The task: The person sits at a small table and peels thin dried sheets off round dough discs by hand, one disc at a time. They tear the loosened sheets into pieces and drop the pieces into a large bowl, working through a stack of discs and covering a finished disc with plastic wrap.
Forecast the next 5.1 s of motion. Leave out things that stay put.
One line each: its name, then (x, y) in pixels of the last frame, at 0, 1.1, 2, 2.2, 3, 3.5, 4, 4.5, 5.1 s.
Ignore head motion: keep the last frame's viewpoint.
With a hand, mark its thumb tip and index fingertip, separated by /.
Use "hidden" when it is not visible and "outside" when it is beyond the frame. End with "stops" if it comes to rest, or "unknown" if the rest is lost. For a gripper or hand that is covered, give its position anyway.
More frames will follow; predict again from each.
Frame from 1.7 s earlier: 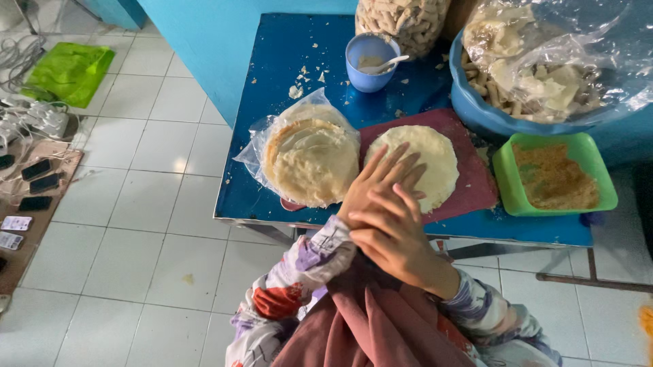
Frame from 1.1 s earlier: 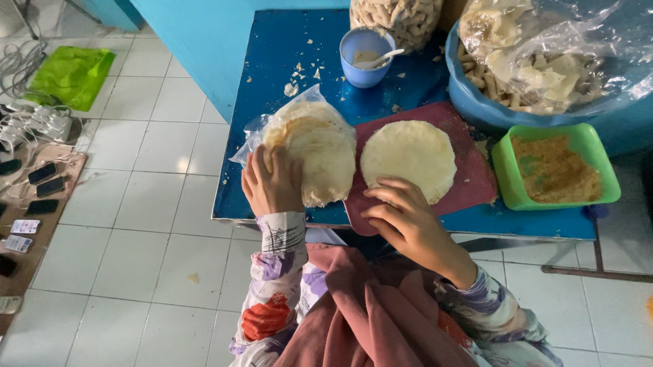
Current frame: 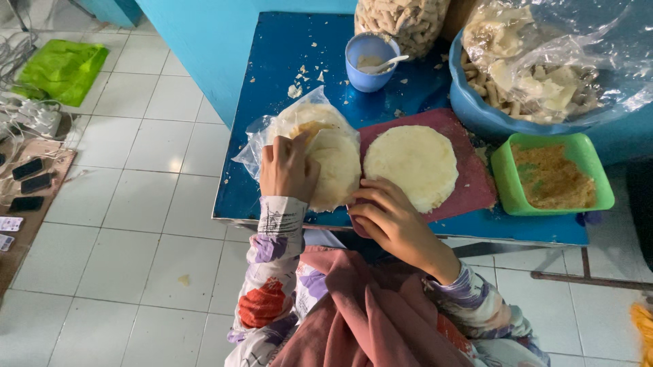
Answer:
thin round dough wrappers: (329, 166) (360, 184) (374, 195) (366, 191) (376, 199) (375, 201) (377, 206) (376, 204) (382, 207)
left hand: (310, 159)/(310, 133) (343, 190)/(347, 169) (374, 213)/(352, 178) (373, 213)/(350, 179) (376, 209)/(359, 180) (378, 210)/(351, 177) (386, 209)/(370, 192) (380, 205)/(354, 185) (374, 206)/(375, 204)
right hand: (359, 223)/(353, 212) (400, 209)/(403, 197) (418, 206)/(407, 192) (393, 219)/(393, 204) (406, 209)/(402, 206) (414, 192)/(408, 193) (404, 202)/(406, 201) (407, 198)/(401, 199) (410, 193)/(406, 196)

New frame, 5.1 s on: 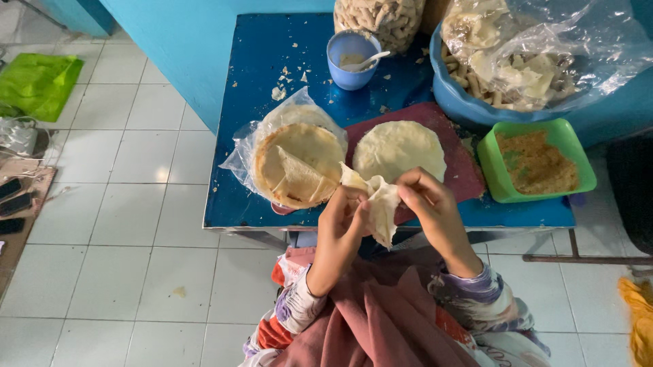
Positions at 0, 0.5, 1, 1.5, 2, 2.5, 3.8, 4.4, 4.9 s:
thin round dough wrappers: (374, 204) (368, 198) (372, 198) (369, 198) (367, 199) (370, 197) (373, 222) (323, 199) (277, 211)
single thin dough sheet: hidden hidden hidden hidden hidden hidden (390, 199) (421, 184) (432, 171)
left hand: (366, 203)/(367, 202) (366, 207)/(362, 205) (362, 208)/(360, 201) (351, 196)/(345, 200) (361, 204)/(355, 192) (347, 204)/(343, 189) (358, 205)/(347, 179) (284, 203)/(287, 177) (251, 197)/(265, 181)
right hand: (401, 187)/(397, 191) (382, 208)/(392, 200) (395, 187)/(393, 160) (408, 181)/(409, 165) (378, 198)/(377, 182) (401, 178)/(398, 169) (391, 186)/(400, 180) (471, 150)/(479, 146) (475, 136)/(471, 138)

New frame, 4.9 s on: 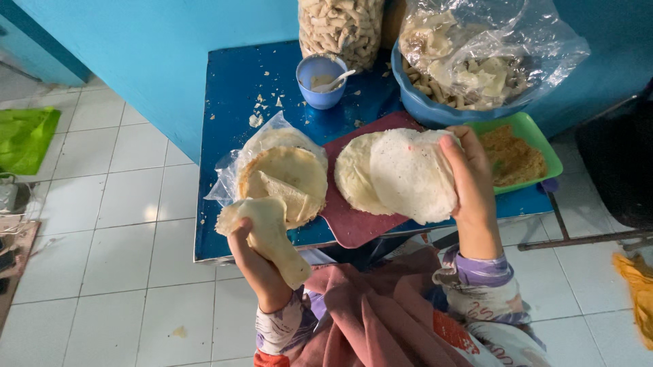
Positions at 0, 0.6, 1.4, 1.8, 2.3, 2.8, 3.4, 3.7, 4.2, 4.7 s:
thin round dough wrappers: (267, 234) (287, 233) (291, 233) (293, 234) (292, 234) (294, 235) (297, 235) (334, 231) (341, 216) (347, 211)
single thin dough sheet: (413, 175) (378, 168) stops
left hand: (240, 224)/(253, 206) (264, 220)/(267, 200) (270, 217)/(270, 199) (270, 217)/(272, 200) (272, 217)/(275, 202) (273, 218)/(274, 202) (279, 218)/(278, 204) (311, 216)/(298, 197) (333, 216)/(328, 201) (337, 217)/(338, 211)
right hand: (447, 138)/(443, 139) (353, 185)/(360, 172) (397, 148)/(397, 137) (396, 133)/(406, 138) (399, 144)/(406, 134) (383, 209)/(386, 197) (378, 202)/(383, 194) (353, 184)/(354, 143) (357, 226)/(361, 207) (354, 227)/(363, 203)

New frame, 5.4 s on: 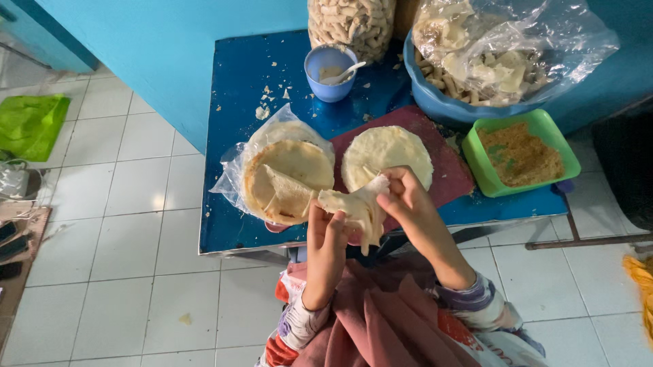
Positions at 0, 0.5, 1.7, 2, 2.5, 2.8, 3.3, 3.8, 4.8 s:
thin round dough wrappers: (352, 212) (352, 220) (312, 232) (286, 228) (290, 227) (294, 230) (298, 231) stops
single thin dough sheet: (375, 190) (391, 200) (426, 178) (446, 162) (441, 114) (388, 163) (387, 162) (386, 163) (384, 168)
left hand: (337, 214)/(336, 195) (330, 220)/(326, 195) (268, 219)/(284, 193) (242, 221)/(258, 196) (254, 215)/(269, 196) (258, 213)/(272, 193) (264, 211)/(278, 193) stops
right hand: (384, 194)/(379, 181) (399, 168)/(400, 160) (458, 131)/(458, 119) (466, 124)/(468, 114) (456, 85)/(456, 84) (375, 169)/(365, 158) (371, 177)/(360, 168) (360, 186)/(353, 176) (402, 133)/(402, 131)

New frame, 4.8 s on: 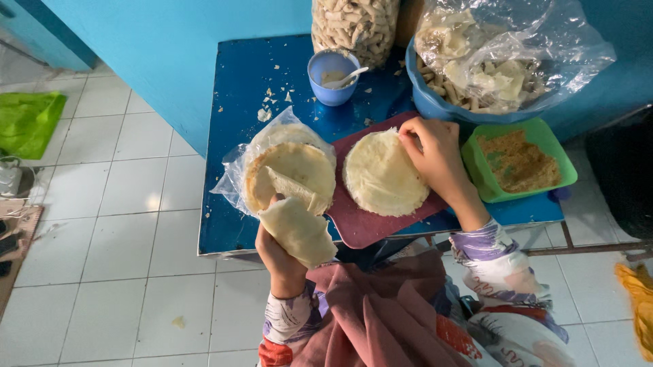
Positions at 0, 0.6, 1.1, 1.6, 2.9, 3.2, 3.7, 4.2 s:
thin round dough wrappers: (299, 231) (342, 219) (361, 208) (363, 210) (325, 255) (363, 235) (331, 217) hidden
single thin dough sheet: hidden hidden hidden (361, 189) (455, 170) (403, 207) (383, 181) (384, 163)
left hand: (267, 212)/(282, 196) (325, 217)/(323, 198) (351, 219)/(339, 185) (346, 218)/(344, 200) (346, 215)/(339, 197) (386, 208)/(370, 191) (348, 177)/(355, 168) (357, 160)/(366, 152)
right hand: (402, 139)/(402, 136) (384, 180)/(375, 151) (382, 194)/(382, 186) (380, 190)/(374, 185) (484, 142)/(465, 131) (411, 182)/(418, 187) (413, 172)/(406, 171) (401, 179)/(403, 168)

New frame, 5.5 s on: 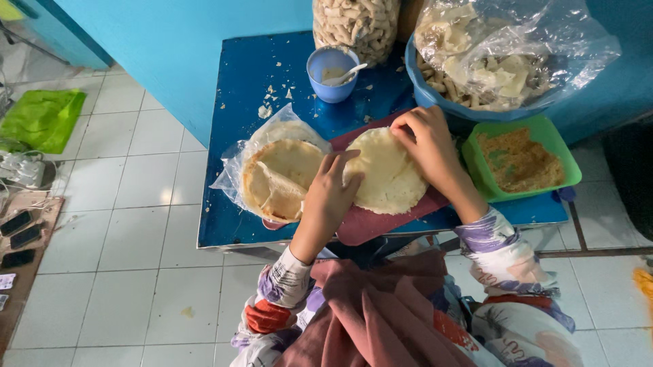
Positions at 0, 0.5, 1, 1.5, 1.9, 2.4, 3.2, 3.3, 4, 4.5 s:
thin round dough wrappers: hidden hidden hidden hidden hidden (354, 227) (388, 177) (389, 164) (387, 170) (380, 172)
left hand: (361, 174)/(357, 150) (366, 174)/(359, 148) (361, 178)/(355, 158) (359, 176)/(353, 157) (358, 174)/(351, 152) (350, 207)/(359, 158) (358, 153)/(357, 142) (366, 138)/(363, 122) (355, 158)/(358, 137) (266, 179)/(264, 155)
right hand: (394, 132)/(397, 128) (394, 127)/(395, 124) (431, 145)/(413, 137) (426, 165)/(422, 157) (430, 155)/(416, 144) (381, 179)/(367, 154) (410, 146)/(413, 138) (406, 134)/(408, 118) (412, 137)/(410, 113) (373, 185)/(364, 149)

